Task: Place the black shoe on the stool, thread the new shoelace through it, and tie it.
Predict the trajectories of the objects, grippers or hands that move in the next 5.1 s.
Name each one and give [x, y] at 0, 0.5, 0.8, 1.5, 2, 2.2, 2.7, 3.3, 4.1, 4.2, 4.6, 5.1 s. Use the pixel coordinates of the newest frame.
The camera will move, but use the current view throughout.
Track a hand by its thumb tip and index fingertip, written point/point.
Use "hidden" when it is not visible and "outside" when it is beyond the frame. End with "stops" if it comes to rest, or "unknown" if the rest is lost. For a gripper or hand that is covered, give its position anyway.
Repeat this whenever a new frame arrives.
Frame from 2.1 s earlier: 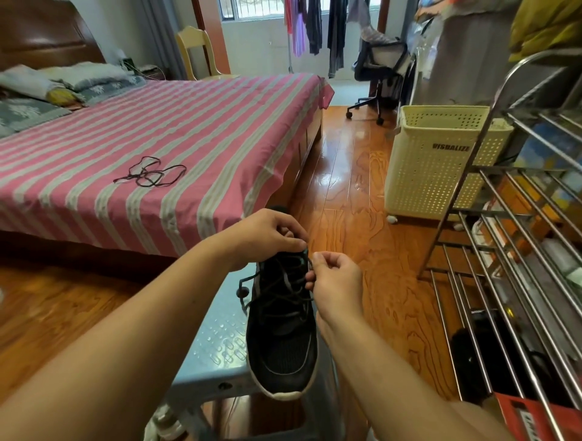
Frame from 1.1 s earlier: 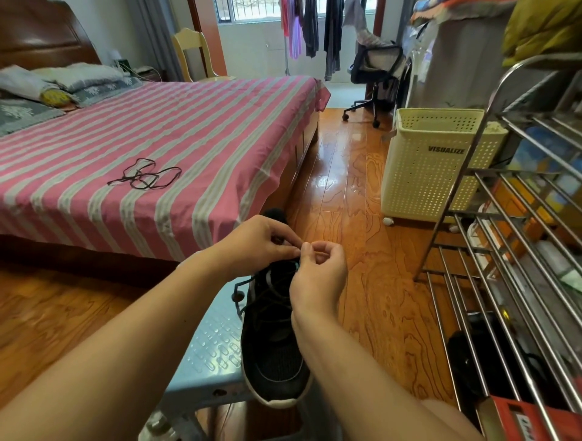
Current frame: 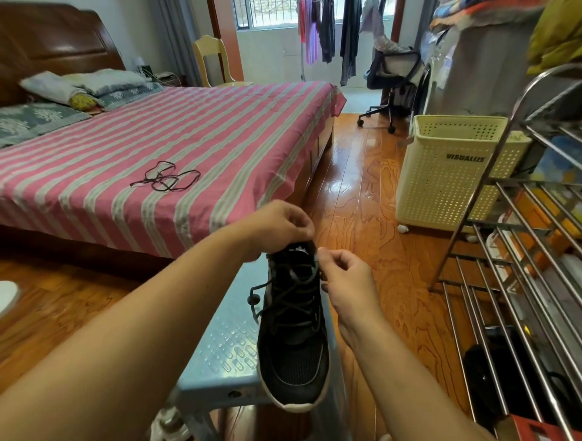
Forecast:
black sneaker: [293, 320] [277, 288] [276, 292] [278, 293] [282, 294] [283, 293] [279, 295] [283, 296] [278, 317] [282, 314] [285, 319] [288, 317]
dark gray shoelace: [293, 289] [268, 257] [273, 258] [284, 263] [284, 267] [284, 267] [285, 263] [282, 261] [273, 271] [277, 268] [284, 282] [285, 285]
left hand: [311, 234]/[312, 237] [278, 159]/[279, 165] [272, 183]/[275, 186] [245, 209]/[275, 235] [254, 222]/[276, 235] [256, 223]/[276, 234] [256, 223]/[274, 237] [275, 268]/[255, 251] [269, 271]/[248, 279] [273, 268]/[249, 274] [268, 279]/[272, 272] [268, 304]/[266, 301]
right hand: [324, 247]/[315, 255] [277, 259]/[292, 230] [286, 228]/[282, 229] [323, 203]/[313, 213] [338, 203]/[335, 231] [302, 233]/[303, 247] [347, 182]/[340, 187] [289, 273]/[282, 259] [279, 269]/[285, 268] [286, 258]/[298, 262] [298, 279]/[297, 282] [289, 305]/[288, 293]

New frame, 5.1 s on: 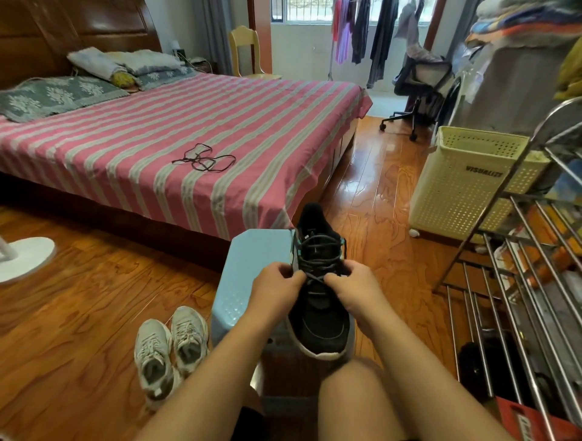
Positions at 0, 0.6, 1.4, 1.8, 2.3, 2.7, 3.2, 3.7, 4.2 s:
dark gray shoelace: [319, 257] [318, 253] [317, 250] [313, 253] [314, 260] [312, 254] [314, 248] [312, 246] [312, 242]
left hand: [302, 272]/[299, 271] [309, 269]/[298, 276] [304, 255]/[293, 266] [292, 255]/[287, 259] [290, 231]/[293, 246] [278, 230]/[291, 237] [321, 222]/[331, 221] [308, 224]/[319, 227] [308, 219]/[314, 219]
right hand: [322, 274]/[323, 263] [325, 269]/[329, 270] [330, 271]/[333, 268] [326, 263]/[332, 264] [340, 229]/[335, 253] [355, 235]/[344, 243] [315, 199]/[307, 185] [329, 230]/[320, 226] [326, 196]/[315, 200]

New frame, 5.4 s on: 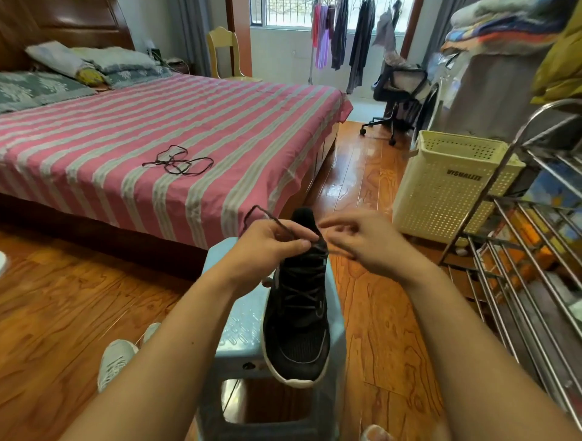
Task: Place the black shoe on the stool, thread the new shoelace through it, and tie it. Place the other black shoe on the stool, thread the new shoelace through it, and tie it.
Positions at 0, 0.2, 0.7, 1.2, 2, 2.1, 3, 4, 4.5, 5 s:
black sneaker: [298, 300] [298, 300] [298, 300] [298, 300] [298, 300] [298, 300] [298, 300] [285, 275] [279, 281] outside
dark gray shoelace: [301, 268] [303, 268] [304, 259] [302, 262] [307, 261] [307, 257] [304, 272] [280, 258] [270, 249] outside
left hand: [304, 244]/[314, 242] [307, 251]/[313, 244] [299, 246]/[278, 258] [268, 255]/[275, 258] [321, 232]/[321, 249] [325, 223]/[320, 249] [290, 232]/[283, 231] [265, 310]/[255, 255] [130, 350]/[135, 331] outside
right hand: [328, 235]/[317, 230] [312, 237]/[308, 237] [336, 220]/[332, 221] [348, 213]/[345, 214] [311, 216]/[286, 214] [330, 188]/[312, 209] [308, 238]/[300, 239] [326, 264]/[315, 257] [309, 301]/[296, 279] outside

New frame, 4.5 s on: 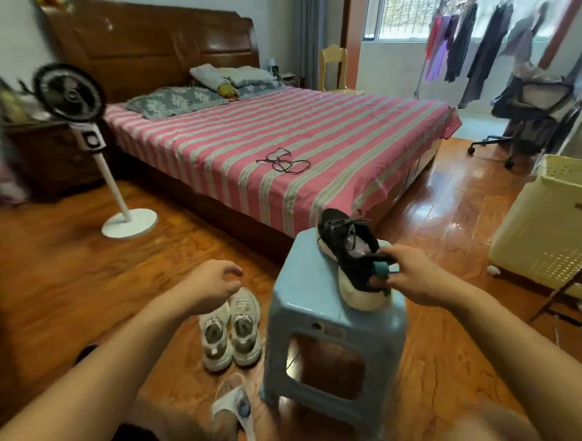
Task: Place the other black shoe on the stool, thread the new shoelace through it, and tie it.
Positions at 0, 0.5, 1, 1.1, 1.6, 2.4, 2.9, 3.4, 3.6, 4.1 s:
black sneaker: [353, 257] [150, 334] [161, 340] [152, 338] [176, 342] stops
dark gray shoelace: [350, 232] [158, 317] [168, 331] [161, 330] [170, 328] stops
black sneaker: [86, 353] [86, 353] [81, 393] [79, 387] [288, 241] [347, 264] stops
dark gray shoelace: [284, 162] [284, 162] [284, 162] [284, 162] [284, 162] [284, 162] [284, 162] [284, 162] [317, 160] [376, 263]
left hand: [241, 282]/[244, 272] [89, 398]/[88, 390] [76, 429]/[74, 428] [79, 411]/[79, 408] [211, 224]/[232, 217] [291, 184]/[290, 173] [294, 190]/[294, 188] [303, 176]/[303, 179] [321, 129]/[321, 136] [271, 222]/[273, 235]
right hand: [374, 284]/[366, 264] [165, 359]/[162, 348] [173, 371]/[171, 360] [169, 354]/[167, 341] [266, 249]/[266, 206] [326, 176]/[328, 174] [336, 195]/[331, 194] [336, 189]/[335, 175] [320, 150]/[316, 137] [457, 301]/[465, 298]

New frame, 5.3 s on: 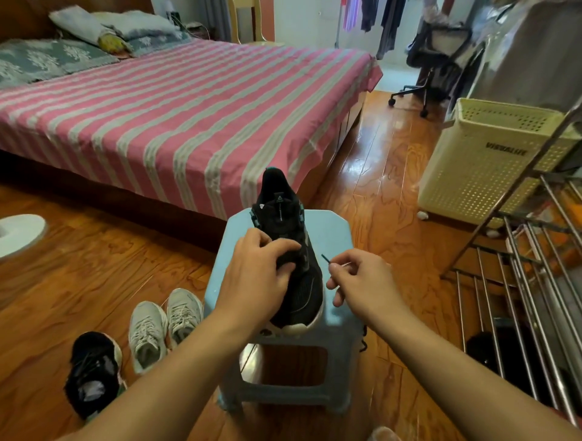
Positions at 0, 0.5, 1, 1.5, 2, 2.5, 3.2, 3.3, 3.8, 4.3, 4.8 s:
dark gray shoelace: [344, 268] [312, 272] [305, 271] [300, 260] [302, 236] [315, 270] [310, 279] [310, 295] [288, 300] [262, 409] [308, 335]
left hand: [292, 260]/[297, 242] [293, 260]/[296, 239] [291, 261]/[293, 240] [293, 263]/[297, 232] [284, 200]/[296, 191] [343, 344]/[343, 313] [189, 345]/[181, 365] [163, 325]/[160, 342] [209, 318]/[211, 319] [125, 269]/[144, 258] [294, 374]/[298, 362]
right hand: [334, 262]/[327, 267] [311, 266]/[313, 273] [308, 262]/[312, 270] [302, 249]/[306, 253] [295, 260]/[305, 259] [322, 268]/[306, 255] [345, 262]/[343, 276] [355, 280]/[353, 284] [295, 310]/[281, 337] [305, 428]/[296, 400] [315, 242]/[302, 256]

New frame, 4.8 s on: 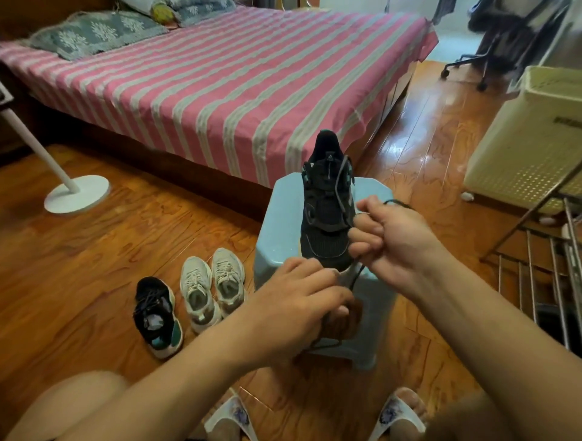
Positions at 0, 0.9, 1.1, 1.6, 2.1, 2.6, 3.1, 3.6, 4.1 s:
dark gray shoelace: [356, 273] [355, 271] [356, 268] [358, 273] [358, 261] [334, 190] [333, 180] [336, 166] [334, 165]
left hand: [343, 302]/[344, 297] [310, 226]/[313, 233] [309, 219]/[310, 228] [310, 208]/[306, 219] [315, 210]/[310, 216] [315, 213]/[310, 221] [331, 231]/[308, 199] [332, 236]/[309, 180] [323, 233]/[303, 235]
right hand: [366, 196]/[355, 207] [347, 190]/[347, 217] [342, 201]/[341, 214] [333, 206]/[334, 211] [312, 203]/[304, 205] [371, 154]/[382, 147] [323, 186]/[340, 190] [339, 144]/[340, 148] [337, 150]/[344, 159]

